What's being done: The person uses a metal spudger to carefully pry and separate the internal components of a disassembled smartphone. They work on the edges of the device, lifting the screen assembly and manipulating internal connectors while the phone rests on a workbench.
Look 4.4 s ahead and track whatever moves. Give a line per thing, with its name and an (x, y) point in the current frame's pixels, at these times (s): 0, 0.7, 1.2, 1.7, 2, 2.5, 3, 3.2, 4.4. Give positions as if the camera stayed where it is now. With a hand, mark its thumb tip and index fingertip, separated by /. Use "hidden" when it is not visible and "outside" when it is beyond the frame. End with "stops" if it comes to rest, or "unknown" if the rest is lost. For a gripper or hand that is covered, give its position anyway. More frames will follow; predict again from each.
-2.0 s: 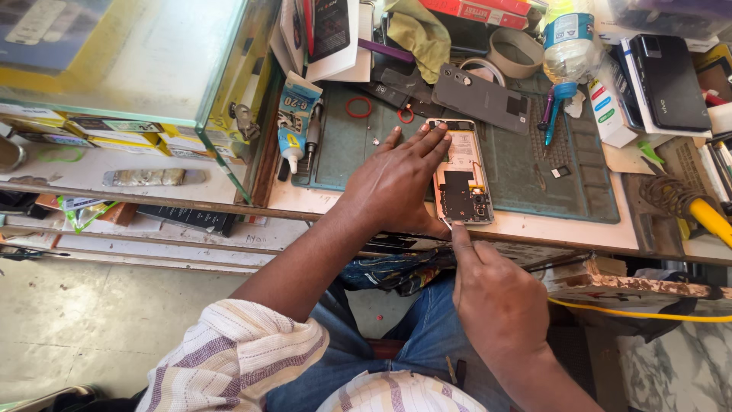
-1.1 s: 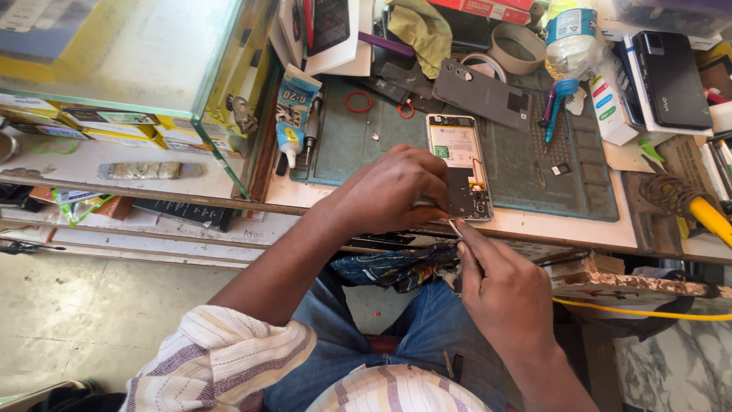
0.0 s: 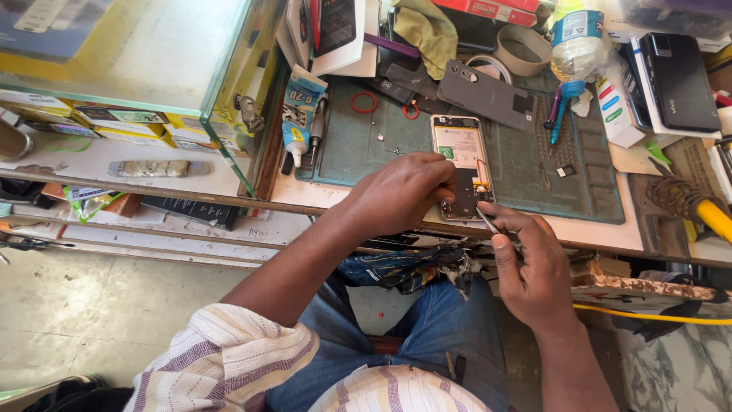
metal tweezers used as a spudger: (491, 225) (487, 224) (487, 222) (490, 238) (492, 233) (498, 232) (495, 236) (493, 236) (463, 323)
left hand: (449, 198)/(443, 189) (449, 165)/(445, 162) (443, 214)/(444, 201) (442, 181)/(440, 175) (443, 157)/(439, 144) (442, 195)/(440, 179) (444, 172)/(442, 162) (447, 154)/(444, 144) (379, 98)/(362, 113)
right hand: (494, 233)/(495, 225) (485, 231)/(490, 220) (487, 228)/(493, 223) (464, 232)/(489, 227) (467, 232)/(488, 232) (474, 229)/(495, 232) (470, 229)/(493, 234) (469, 231)/(492, 236) (480, 299)/(454, 345)

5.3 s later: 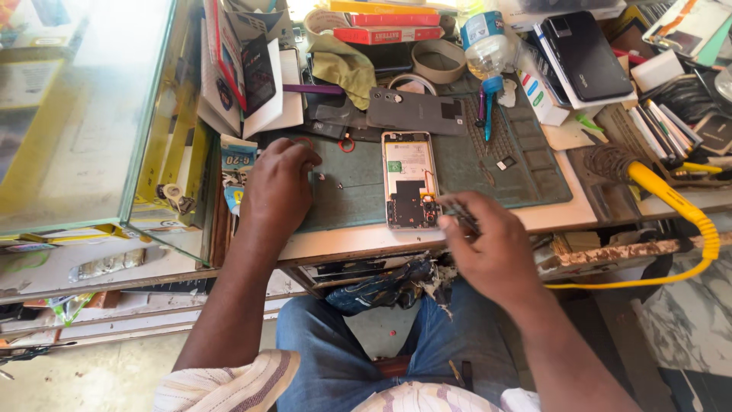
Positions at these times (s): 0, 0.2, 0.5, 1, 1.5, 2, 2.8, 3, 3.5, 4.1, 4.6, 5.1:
opened smartphone with exposed internals: (411, 180) (406, 176) (406, 170) (421, 205) (398, 202) (397, 186) (400, 183) (395, 187) stops
metal tweezers used as a spudger: (457, 214) (395, 194) (392, 190) (464, 232) (450, 227) (459, 203) (448, 181) (446, 203) (420, 224) (407, 222) (417, 225) (418, 223)
left hand: (307, 163)/(314, 160) (307, 170)/(315, 169) (309, 157)/(314, 150) (322, 196)/(319, 193) (336, 200)/(333, 197) (340, 195)/(339, 190) (360, 206)/(345, 159) (370, 214)/(340, 151) (380, 221)/(344, 161) stops
right hand: (440, 217)/(445, 196) (373, 227)/(398, 189) (383, 212)/(399, 182) (440, 243)/(453, 182) (422, 245)/(434, 194) (435, 223)/(440, 174) (454, 188)/(445, 171) (449, 214)/(444, 193) (440, 238)/(429, 220) (433, 245)/(410, 214) (438, 242)/(422, 220) (442, 243)/(425, 219)

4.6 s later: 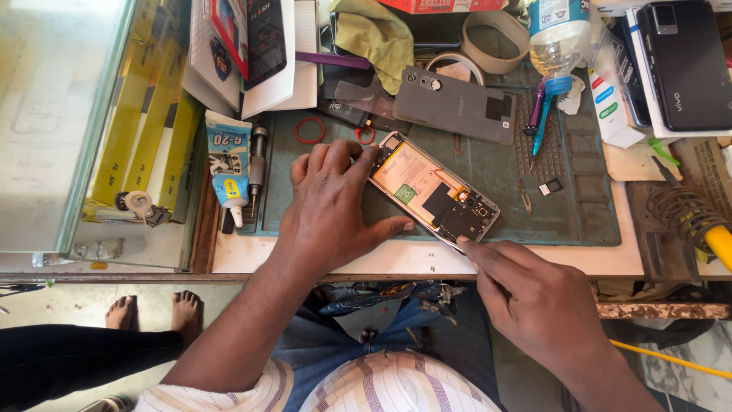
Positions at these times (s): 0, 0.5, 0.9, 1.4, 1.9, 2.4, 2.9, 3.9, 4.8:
metal tweezers used as a spudger: (455, 246) (457, 242) (456, 243) (449, 237) (453, 242) (458, 244) (488, 249) (470, 210) (510, 207)
left hand: (405, 227)/(375, 143) (407, 226)/(377, 143) (408, 228)/(378, 143) (406, 226)/(376, 144) (413, 232)/(416, 180) (423, 231)/(424, 225) (406, 205)/(407, 201) (420, 217)/(416, 207) (349, 178)/(334, 183)
right hand: (479, 274)/(464, 241) (484, 274)/(468, 239) (480, 272)/(465, 237) (473, 275)/(460, 235) (473, 264)/(463, 235) (476, 262)/(465, 234) (488, 261)/(486, 235) (458, 219)/(455, 201) (485, 216)/(485, 190)

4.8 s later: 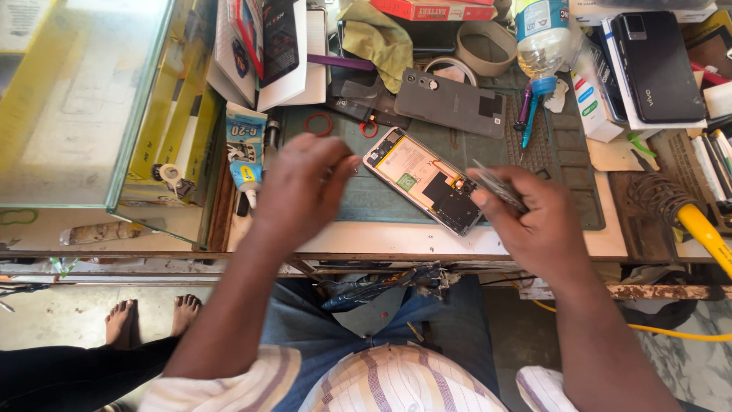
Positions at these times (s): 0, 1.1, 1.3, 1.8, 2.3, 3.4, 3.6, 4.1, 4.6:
opened smartphone with exposed internals: (424, 182) (424, 182) (424, 182) (433, 178) (440, 188) stops
metal tweezers used as a spudger: (499, 188) (525, 218) (527, 213) (457, 220) (464, 232) (448, 224) (444, 223) (451, 224) (457, 228)
left hand: (354, 160)/(340, 166) (340, 172)/(340, 158) (335, 158)/(335, 153) (361, 168)/(377, 144) (371, 190)/(382, 158) (403, 212)/(381, 160) (402, 212)/(381, 159) (404, 211)/(383, 158) (432, 225)/(429, 213)
right hand: (477, 196)/(476, 174) (514, 223)/(524, 212) (531, 225)/(531, 200) (485, 242)/(466, 214) (491, 255)/(473, 225) (474, 259)/(457, 223) (472, 259)/(454, 220) (478, 249)/(457, 217) (481, 250)/(459, 217)

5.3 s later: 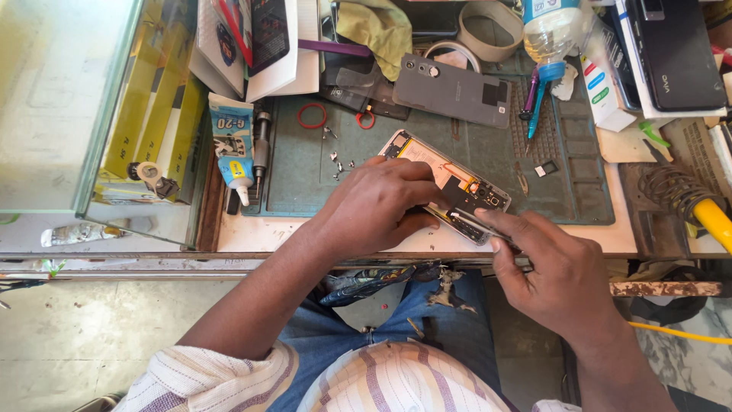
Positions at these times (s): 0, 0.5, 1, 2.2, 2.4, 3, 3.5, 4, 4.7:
metal tweezers used as a spudger: (483, 227) (463, 228) (471, 227) (465, 229) (463, 227) (447, 218) (454, 221) (482, 226) (480, 226)
left hand: (435, 226)/(443, 208) (431, 218)/(425, 208) (353, 171)/(325, 175) (390, 186)/(374, 164) (389, 185)/(374, 168) (388, 186)/(371, 170) (393, 192)/(388, 151) (432, 208)/(431, 206) (413, 190)/(417, 182)
right hand: (497, 244)/(485, 209) (478, 245)/(469, 215) (496, 248)/(479, 219) (493, 246)/(475, 218) (491, 245)/(472, 218) (476, 255)/(456, 215) (470, 241)/(457, 211) (487, 236)/(482, 206) (483, 235)/(478, 207)

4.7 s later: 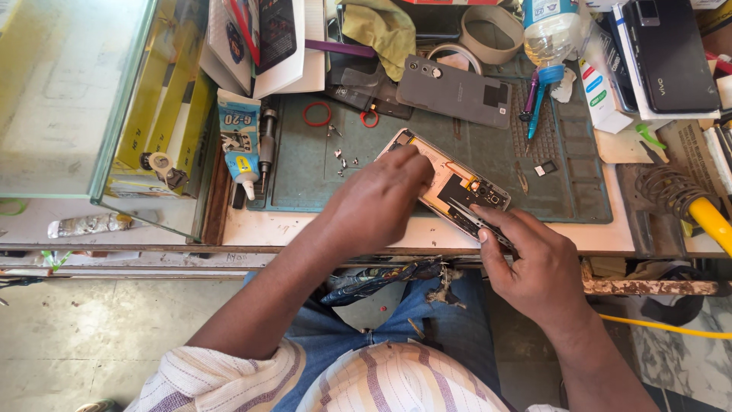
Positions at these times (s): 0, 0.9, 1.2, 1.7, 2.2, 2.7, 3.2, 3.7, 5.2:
metal tweezers used as a spudger: (480, 224) (451, 219) (447, 217) (446, 219) (446, 218) (450, 215) (481, 214) (480, 208) (454, 216)
left hand: (415, 189)/(419, 181) (371, 169)/(376, 161) (370, 169)/(377, 161) (373, 174)/(376, 166) (355, 151)/(348, 150) (387, 184)/(386, 175) (421, 201)/(418, 197) (407, 184)/(412, 173) (373, 168)/(375, 157)
right hand: (483, 233)/(478, 206) (472, 242)/(461, 214) (471, 245)/(457, 212) (475, 242)/(451, 211) (466, 233)/(447, 207) (469, 226)/(449, 202) (489, 224)/(484, 207) (483, 216)/(487, 202) (472, 229)/(460, 210)

